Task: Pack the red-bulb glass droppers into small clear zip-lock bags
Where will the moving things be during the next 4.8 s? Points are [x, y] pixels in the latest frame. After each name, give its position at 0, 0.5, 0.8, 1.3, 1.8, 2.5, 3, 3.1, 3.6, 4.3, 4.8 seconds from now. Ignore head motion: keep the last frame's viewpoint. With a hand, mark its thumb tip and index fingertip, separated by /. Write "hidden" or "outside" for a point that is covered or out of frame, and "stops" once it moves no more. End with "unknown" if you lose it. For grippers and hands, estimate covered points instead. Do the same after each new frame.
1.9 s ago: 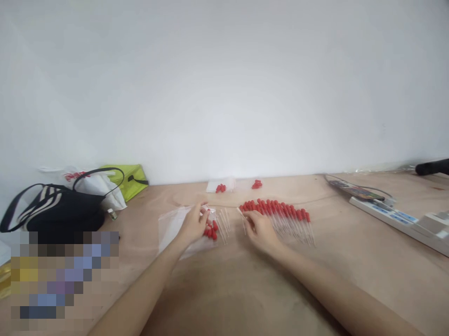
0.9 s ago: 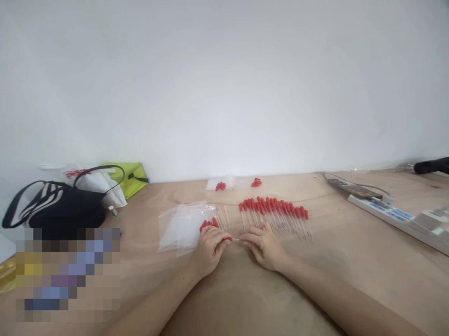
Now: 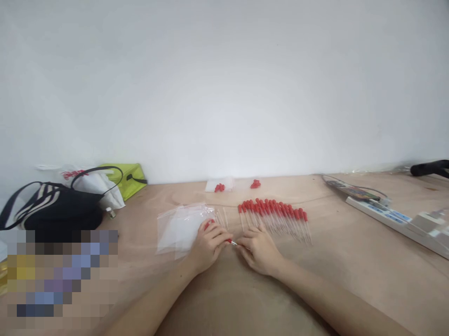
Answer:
glass dropper tube: [238, 245] [243, 217] [243, 218] [241, 220] [240, 222] [240, 222] [240, 222] [240, 222] [240, 222] hidden hidden
red rubber bulb: [229, 241] [241, 208] [240, 208] [238, 208] [236, 208] [236, 208] [236, 208] [236, 208] [236, 208] hidden hidden
glass dropper tube: hidden hidden hidden hidden [256, 224] [243, 237] [242, 245] [241, 247] [240, 246] [244, 216] hidden
red rubber bulb: hidden hidden hidden [200, 224] [211, 216] [229, 237] [229, 244] [229, 247] [229, 247] [241, 206] hidden
left hand: [227, 240]/[232, 237] [208, 233]/[205, 225] [204, 236]/[207, 227] [196, 230]/[207, 222] [212, 224]/[214, 225] [228, 239]/[232, 238] [230, 244]/[233, 247] [230, 246]/[233, 249] [232, 247]/[234, 250] [205, 231]/[202, 226] [206, 226]/[208, 224]
right hand: [241, 245]/[238, 249] [245, 213]/[245, 212] [234, 213]/[235, 212] [229, 216]/[229, 212] [261, 231]/[254, 226] [249, 242]/[239, 238] [248, 247]/[235, 245] [248, 247]/[237, 247] [244, 246]/[238, 251] [244, 212]/[244, 212] [231, 216]/[231, 216]

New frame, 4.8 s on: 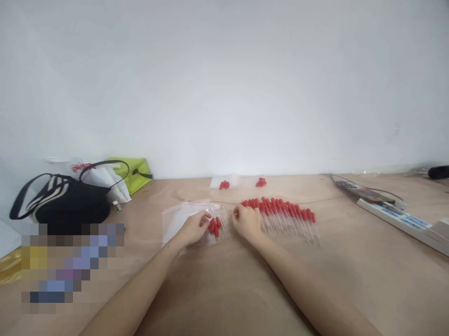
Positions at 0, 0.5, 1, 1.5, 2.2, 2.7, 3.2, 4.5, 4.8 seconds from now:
glass dropper tube: hidden [228, 219] [253, 226] [246, 234] [244, 243] [244, 244] [240, 240] hidden hidden
red rubber bulb: [208, 219] [206, 214] [231, 234] [233, 234] [233, 244] [233, 244] [231, 238] hidden hidden
left hand: [210, 223]/[212, 221] [204, 219]/[209, 214] [232, 235]/[234, 235] [234, 236]/[236, 235] [235, 243]/[237, 247] [235, 245]/[237, 248] [231, 237]/[235, 237] [215, 222]/[221, 220] [214, 218]/[220, 214]
right hand: [236, 214]/[236, 214] [228, 216]/[230, 213] [257, 229]/[252, 228] [254, 240]/[247, 238] [252, 243]/[247, 244] [249, 244]/[248, 250] [242, 243]/[243, 248] [224, 219]/[226, 218] [229, 219]/[230, 216]

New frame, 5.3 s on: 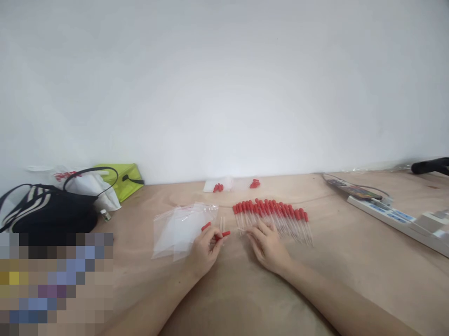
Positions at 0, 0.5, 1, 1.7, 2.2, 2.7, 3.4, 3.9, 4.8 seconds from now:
glass dropper tube: [246, 231] [241, 237] [240, 245] [238, 249] [246, 218] [245, 218] hidden hidden hidden
red rubber bulb: [225, 234] [226, 236] [227, 245] [227, 249] [243, 207] [242, 204] hidden hidden hidden
glass dropper tube: hidden hidden hidden hidden [218, 230] [218, 230] [220, 229] [235, 228] [237, 244]
red rubber bulb: hidden hidden hidden hidden hidden [205, 225] [208, 225] [212, 230] [224, 245]
left hand: [223, 237]/[223, 240] [226, 240]/[231, 236] [229, 245]/[232, 247] [230, 250]/[233, 253] [208, 225]/[208, 220] [207, 225]/[207, 223] [205, 227]/[209, 226] [212, 232]/[217, 230] [227, 245]/[228, 247]
right hand: [252, 237]/[245, 235] [246, 242]/[237, 236] [244, 246]/[234, 244] [240, 249]/[240, 255] [251, 224]/[247, 218] [245, 215]/[246, 208] [223, 230]/[225, 226] [246, 238]/[237, 230] [247, 245]/[240, 247]

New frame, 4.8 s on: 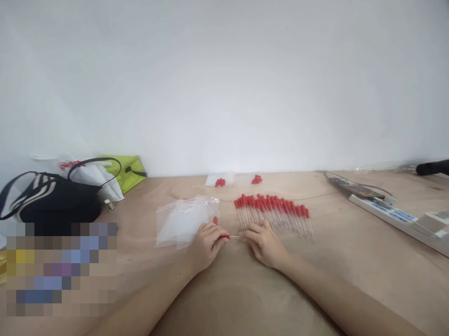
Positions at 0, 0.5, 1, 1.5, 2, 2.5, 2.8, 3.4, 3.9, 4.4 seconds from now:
glass dropper tube: [238, 237] [239, 240] [236, 240] [261, 210] hidden hidden hidden hidden hidden hidden
red rubber bulb: [225, 237] [228, 240] [227, 239] [257, 199] hidden hidden hidden hidden hidden hidden
glass dropper tube: [217, 227] [217, 227] [217, 227] [217, 227] [217, 227] [222, 222] [233, 218] [241, 231] [238, 235] [239, 240]
red rubber bulb: [215, 221] [215, 221] [215, 221] [215, 221] [214, 221] [209, 217] [208, 219] [224, 230] [224, 232] [227, 242]
left hand: [228, 237]/[229, 239] [230, 241]/[231, 244] [230, 240]/[230, 242] [215, 222]/[217, 221] [215, 223]/[219, 222] [205, 222]/[210, 210] [206, 222]/[212, 217] [225, 234]/[226, 233] [226, 236]/[228, 237] [228, 242]/[232, 246]
right hand: [248, 238]/[240, 240] [248, 240]/[240, 241] [240, 240]/[236, 243] [262, 205]/[260, 206] [245, 210]/[246, 211] [223, 226]/[224, 217] [242, 228]/[237, 223] [250, 234]/[245, 237] [247, 239]/[243, 241] [250, 237]/[239, 237]

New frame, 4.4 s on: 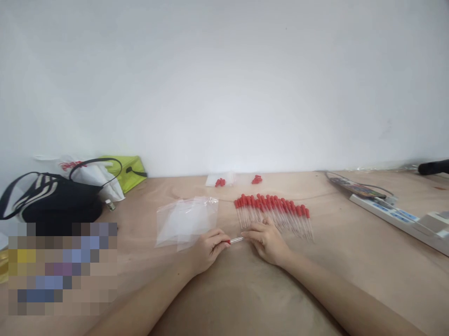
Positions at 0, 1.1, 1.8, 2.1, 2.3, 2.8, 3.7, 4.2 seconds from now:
glass dropper tube: [239, 240] [236, 237] [263, 212] hidden hidden hidden hidden hidden
red rubber bulb: [227, 242] [224, 236] [260, 201] hidden hidden hidden hidden hidden
clear zip-lock bag: [197, 220] [197, 220] [198, 220] [200, 219] [202, 221] [233, 249] [232, 256] [236, 255]
left hand: [228, 242]/[232, 246] [227, 237]/[230, 238] [206, 224]/[202, 218] [202, 222]/[201, 229] [205, 222]/[204, 228] [221, 266]/[229, 247] [219, 262]/[226, 247] [217, 266]/[225, 246]
right hand: [250, 237]/[238, 237] [241, 238]/[241, 242] [261, 206]/[264, 201] [258, 208]/[261, 203] [255, 221]/[254, 213] [264, 249]/[260, 250] [263, 297]/[246, 271] [263, 226]/[263, 230]

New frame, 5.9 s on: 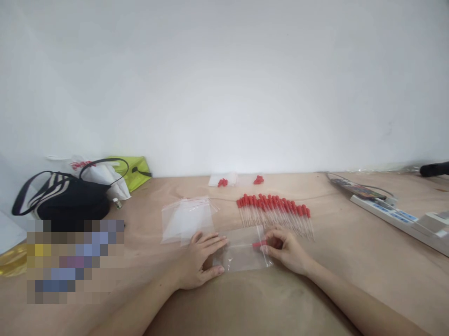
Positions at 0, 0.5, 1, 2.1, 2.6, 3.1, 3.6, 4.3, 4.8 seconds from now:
red-bulb glass dropper: hidden hidden [255, 210] [259, 237] [251, 244] [242, 245] stops
red-bulb glass dropper: hidden hidden hidden hidden hidden hidden [261, 210] [283, 226] [275, 231]
left hand: [223, 270]/[230, 243] [221, 257]/[232, 248] stops
right hand: [262, 247]/[263, 246] [270, 227]/[267, 231] [254, 204]/[256, 202] [268, 234]/[270, 233] [265, 242]/[264, 237] [271, 227]/[268, 225] [264, 211]/[261, 204] [283, 220]/[288, 201] [277, 225]/[285, 220]

